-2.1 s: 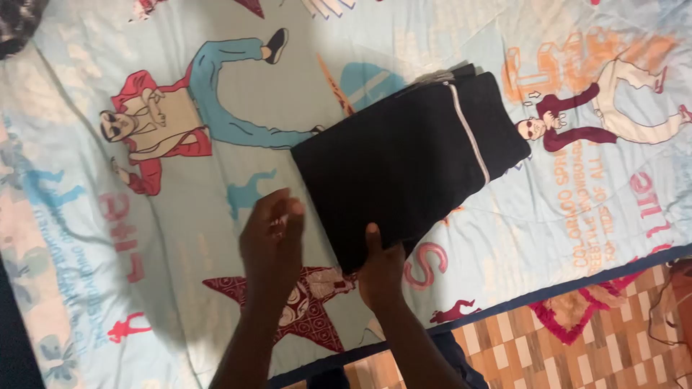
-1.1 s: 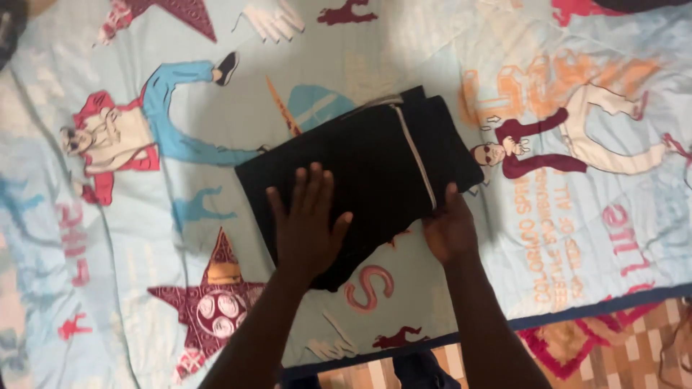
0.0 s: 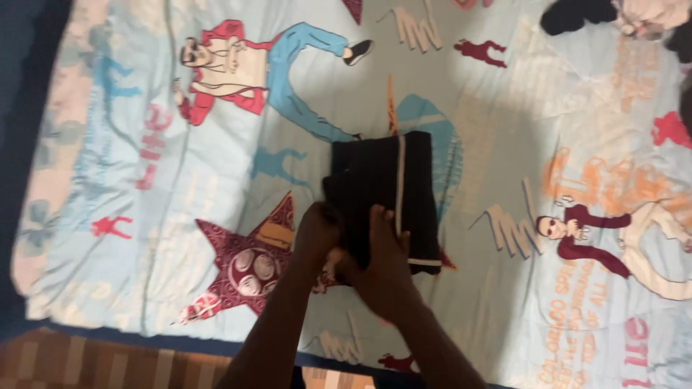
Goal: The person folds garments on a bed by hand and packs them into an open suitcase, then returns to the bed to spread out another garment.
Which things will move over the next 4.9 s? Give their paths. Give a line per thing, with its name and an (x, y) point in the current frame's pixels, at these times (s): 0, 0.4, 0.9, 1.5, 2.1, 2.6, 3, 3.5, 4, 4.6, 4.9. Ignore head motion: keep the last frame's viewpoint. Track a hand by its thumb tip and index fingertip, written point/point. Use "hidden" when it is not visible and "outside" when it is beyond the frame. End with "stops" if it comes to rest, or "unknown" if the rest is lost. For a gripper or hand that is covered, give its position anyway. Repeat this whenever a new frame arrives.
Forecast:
black folded garment with white stripe: (384, 197) (332, 197) (337, 179) (324, 178) (324, 178) (329, 209) (350, 164) (344, 186) (355, 187) (358, 191) (357, 194)
left hand: (344, 208)/(334, 199) (372, 219)/(370, 210) (337, 200)/(313, 165) (334, 234)/(317, 205) (340, 280)/(316, 249) (313, 267)/(284, 258) (316, 221)/(287, 192) (299, 250)/(306, 219) (373, 179)/(354, 142) (334, 153)/(316, 130) (325, 176)/(309, 161)
right hand: (332, 255)/(377, 202) (386, 218)/(358, 218) (352, 214)/(367, 219) (322, 256)/(345, 199) (309, 181)/(311, 142) (338, 175)/(342, 145) (415, 161)/(409, 122) (430, 236)/(411, 208) (361, 209)/(361, 176) (384, 171)/(399, 130) (397, 183)/(393, 158)

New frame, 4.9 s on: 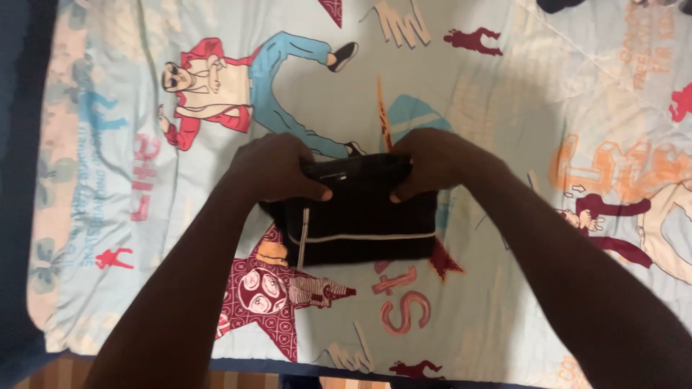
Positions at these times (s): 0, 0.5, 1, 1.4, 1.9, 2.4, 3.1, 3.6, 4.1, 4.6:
black folded garment with white stripe: (357, 213) (345, 206) (340, 208) (340, 208) (340, 208) (332, 215) outside hidden hidden hidden
left hand: (321, 197)/(303, 178) (326, 269)/(323, 257) (333, 189)/(304, 157) (295, 210)/(248, 178) (281, 205)/(239, 185) (314, 259)/(280, 234) outside unknown
right hand: (399, 200)/(395, 169) (394, 265)/(395, 244) (333, 205)/(334, 163) (391, 206)/(420, 157) (423, 220)/(446, 208) (361, 253)/(351, 243) outside unknown

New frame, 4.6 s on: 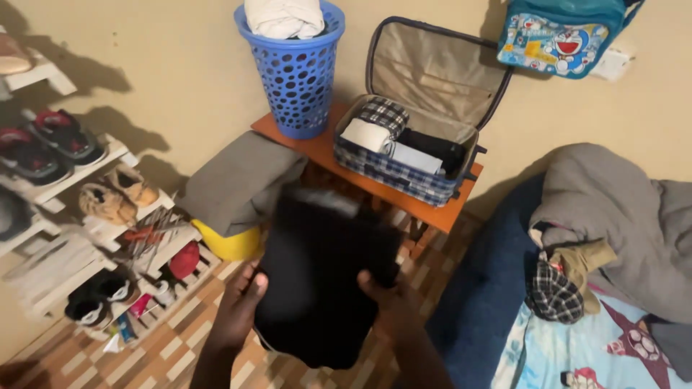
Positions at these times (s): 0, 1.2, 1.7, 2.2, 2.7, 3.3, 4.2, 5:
black folded garment with white stripe: (322, 279) (360, 152) (385, 163) (434, 167) (434, 166) (409, 176) stops
left hand: (262, 276)/(270, 257) (341, 131)/(342, 137) (364, 134)/(361, 139) (367, 148)/(372, 138) (373, 143)/(380, 134) (369, 141)/(377, 130) (368, 147)/(370, 145) (376, 199)/(383, 212)
right hand: (360, 274)/(360, 258) (371, 147)/(370, 154) (394, 156)/(391, 162) (429, 161)/(434, 166) (428, 156)/(429, 159) (403, 148)/(427, 136) (392, 164)/(393, 175) (331, 292)/(339, 278)

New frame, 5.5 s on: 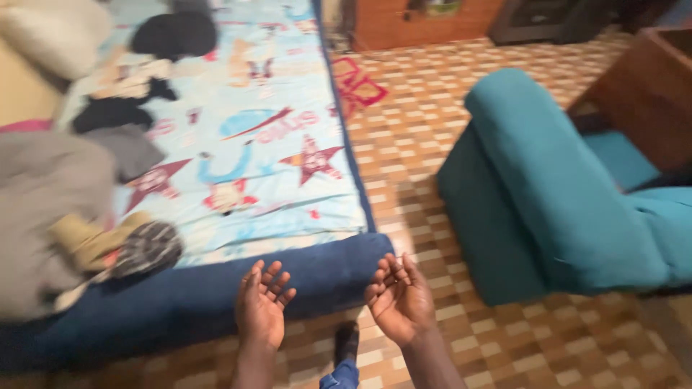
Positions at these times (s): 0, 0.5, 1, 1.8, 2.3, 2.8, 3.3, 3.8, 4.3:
gray garment with white label: (191, 6) (191, 6) (191, 6) (191, 6) (191, 6) (191, 6) (191, 6) (191, 6) (176, 15)
left hand: (254, 272)/(261, 264) (316, 151)/(320, 154) (350, 102)/(347, 108) (305, 26)/(303, 32) (286, 14)/(284, 21) (264, 11)/(262, 18) outside outside/(199, 1) outside
right hand: (406, 256)/(393, 260) (411, 155)/(404, 154) (425, 70)/(418, 70) (363, 7)/(359, 8) outside outside outside outside (186, 7)/(187, 8)

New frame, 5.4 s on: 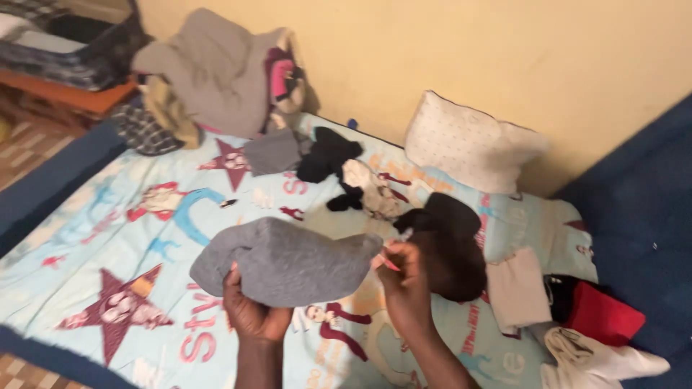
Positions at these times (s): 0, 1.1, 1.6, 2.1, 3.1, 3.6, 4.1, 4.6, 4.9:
gray garment with white label: (283, 263) (313, 360) (296, 359) (329, 387) outside (368, 385) (254, 332) (193, 306) (185, 322)
left hand: (233, 268)/(253, 244) (271, 309)/(293, 323) (295, 337)/(296, 327) (316, 377)/(306, 345) outside outside/(265, 370) (81, 275)/(75, 279) outside (98, 273)/(95, 286)
right hand: (374, 260)/(386, 247) (277, 354)/(278, 349) outside/(351, 375) outside/(373, 374) outside (471, 386)/(457, 370) (402, 338)/(395, 321) (394, 313)/(393, 307) (223, 342)/(232, 291)

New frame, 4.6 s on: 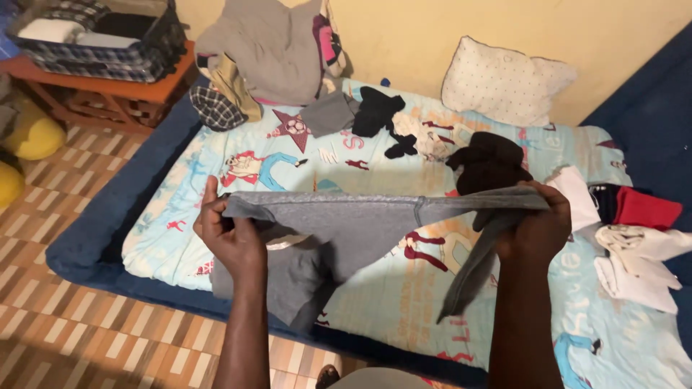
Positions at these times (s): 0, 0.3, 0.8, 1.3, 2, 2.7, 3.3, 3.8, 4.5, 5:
gray garment with white label: (341, 238) (332, 255) (339, 269) (375, 265) (376, 262) (343, 309) (357, 293) (359, 276) (395, 247) (424, 228)
left hand: (237, 200)/(230, 196) (302, 200)/(302, 211) (366, 237)/(351, 232) (350, 274)/(339, 249) (328, 271)/(333, 256) (326, 290)/(339, 285) (355, 286)/(352, 258) (328, 243)/(336, 231) (351, 311)/(344, 288) (393, 284)/(373, 249)
right hand: (537, 192)/(538, 186) (401, 242)/(398, 204) (366, 258)/(365, 235) (440, 243)/(437, 225) (438, 257)/(446, 229) (381, 278)/(388, 274) (376, 271)/(384, 256) (377, 260)/(393, 239) (439, 208)/(417, 198) (484, 177)/(467, 164)

